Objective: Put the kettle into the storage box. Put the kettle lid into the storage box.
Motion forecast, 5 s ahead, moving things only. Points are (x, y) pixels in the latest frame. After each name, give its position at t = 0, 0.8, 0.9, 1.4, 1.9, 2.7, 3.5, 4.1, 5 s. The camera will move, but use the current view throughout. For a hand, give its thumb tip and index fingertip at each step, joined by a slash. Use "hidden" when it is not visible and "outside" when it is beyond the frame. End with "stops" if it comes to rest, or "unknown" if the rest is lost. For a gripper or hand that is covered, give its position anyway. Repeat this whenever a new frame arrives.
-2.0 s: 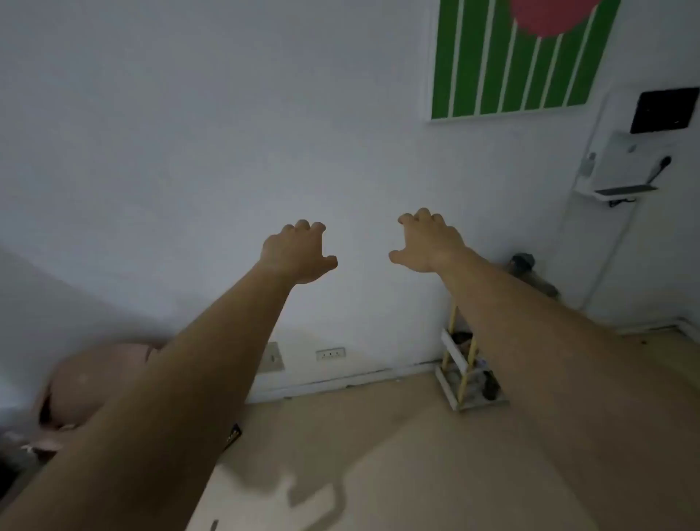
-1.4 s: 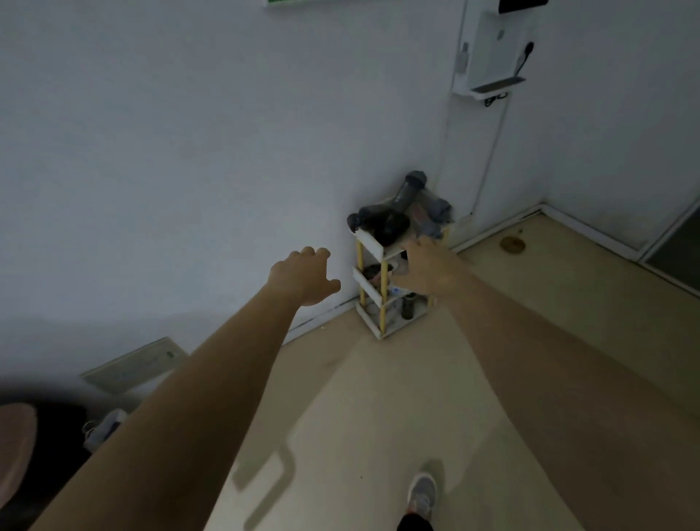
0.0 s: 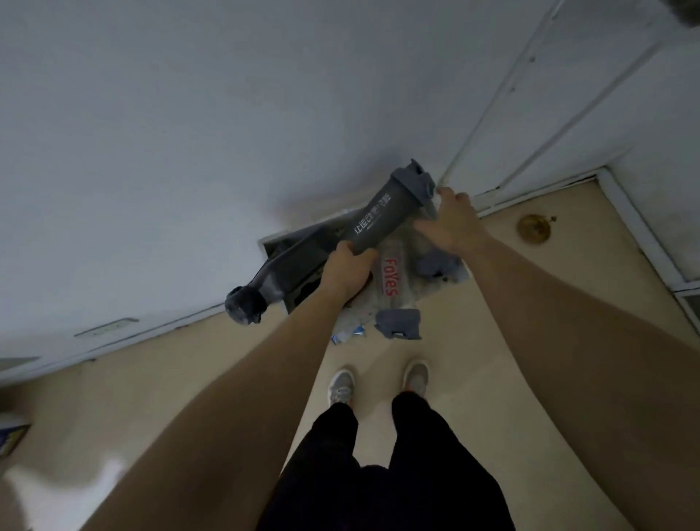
dark grey shaker bottle with white lettering: (387, 211) (391, 200) (392, 196) (364, 214) stops
clear shaker bottle with grey lid: (434, 247) (434, 247) (434, 247) (434, 247) (434, 247) (431, 237) (430, 198) stops
clear shaker bottle with red FoYes logo: (393, 285) (393, 285) (393, 285) (393, 285) (393, 285) (393, 285) (393, 285) (391, 283) (421, 260)
left hand: (374, 251)/(358, 248) (383, 229)/(359, 232) (382, 226)/(358, 229) (349, 214)/(370, 212) (362, 252)/(362, 254) (444, 254)/(423, 252) (436, 203)/(421, 198) (394, 302)/(371, 302) (413, 255)/(398, 257)
right hand: (415, 221)/(439, 192) (395, 183)/(416, 163) (394, 180)/(415, 156) (367, 228)/(373, 187) (425, 231)/(436, 202) (449, 271)/(442, 230) (436, 187)/(433, 180) (400, 293)/(400, 279) (440, 244)/(425, 272)

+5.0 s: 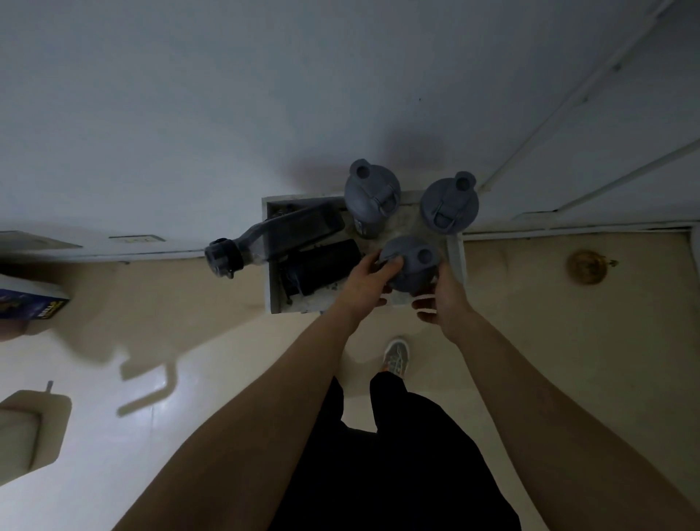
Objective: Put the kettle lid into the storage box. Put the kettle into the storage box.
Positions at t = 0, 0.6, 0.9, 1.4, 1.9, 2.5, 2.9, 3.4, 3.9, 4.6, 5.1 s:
clear shaker bottle with grey lid: (445, 208) (445, 208) (445, 208) (445, 208) (445, 208) (445, 208) (445, 208) (445, 208) (445, 208) (452, 193) (451, 188)
black shaker bottle: (320, 267) (315, 266) (317, 276) (309, 275) stops
tall smoky square water bottle: (280, 235) (280, 235) (280, 235) (280, 235) (280, 235) (277, 230) (292, 202) (298, 203) (293, 208) stops
left hand: (399, 260)/(389, 257) (297, 301)/(305, 302) (287, 292)/(293, 290) (302, 280)/(298, 288) (273, 284)/(272, 293) (217, 230)/(220, 236) (256, 186)/(252, 176) (261, 182)/(254, 167) (409, 218)/(405, 209) (461, 182)/(442, 167) (425, 188)/(419, 180)
right hand: (436, 256)/(411, 281) (314, 295)/(318, 258) (330, 305)/(325, 262) (301, 299)/(318, 263) (324, 307)/(333, 259) (250, 257)/(229, 219) (261, 215)/(276, 182) (274, 226)/(287, 171) (474, 214)/(487, 205) (473, 175)/(456, 186) (470, 228)/(456, 245)

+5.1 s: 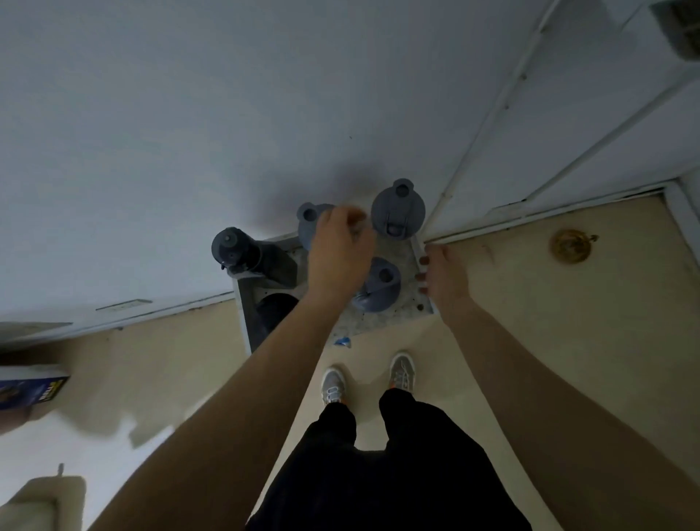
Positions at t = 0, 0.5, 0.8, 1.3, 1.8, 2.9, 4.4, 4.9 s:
dark grey shaker bottle with white lettering: (313, 229) (313, 229) (313, 229) (313, 229) (324, 234) (337, 224) stops
clear shaker bottle with red FoYes logo: (376, 286) (401, 280) (415, 267) stops
black shaker bottle: (278, 312) (278, 312) (278, 312) (278, 312) (278, 312) (278, 312) (359, 287) (356, 286)
left hand: (367, 223)/(363, 214) (394, 270)/(375, 262) (409, 258)/(388, 253) (353, 263)/(345, 268) (310, 229)/(326, 236) (336, 233)/(336, 231) (353, 281)/(343, 281) (320, 293)/(317, 295)
right hand: (425, 246)/(419, 264) (429, 262)/(411, 273) (447, 240)/(425, 257) (445, 220)/(452, 210) (316, 229)/(326, 223) (342, 220)/(338, 206) (377, 290)/(374, 287) (366, 332)/(362, 339)

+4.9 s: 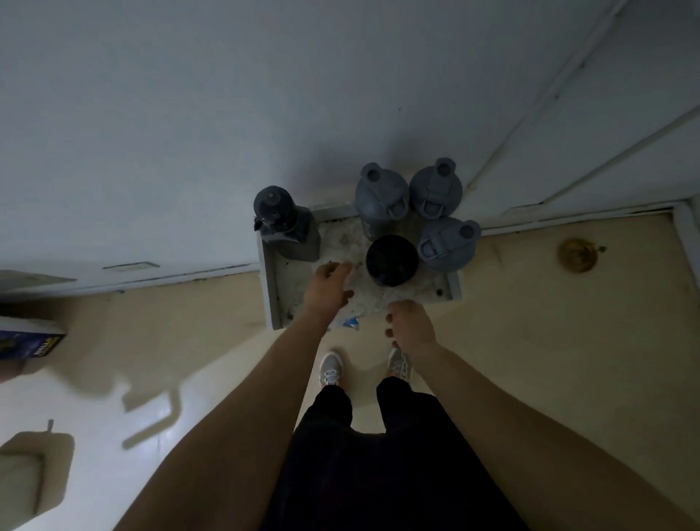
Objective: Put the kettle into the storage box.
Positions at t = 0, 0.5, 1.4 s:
tall smoky square water bottle: (287, 226) (283, 222) (329, 206)
left hand: (349, 263)/(342, 266) (252, 226)/(257, 226) (308, 215)/(309, 205)
right hand: (390, 306)/(385, 312) (257, 224)/(280, 189) (317, 207)/(325, 177)

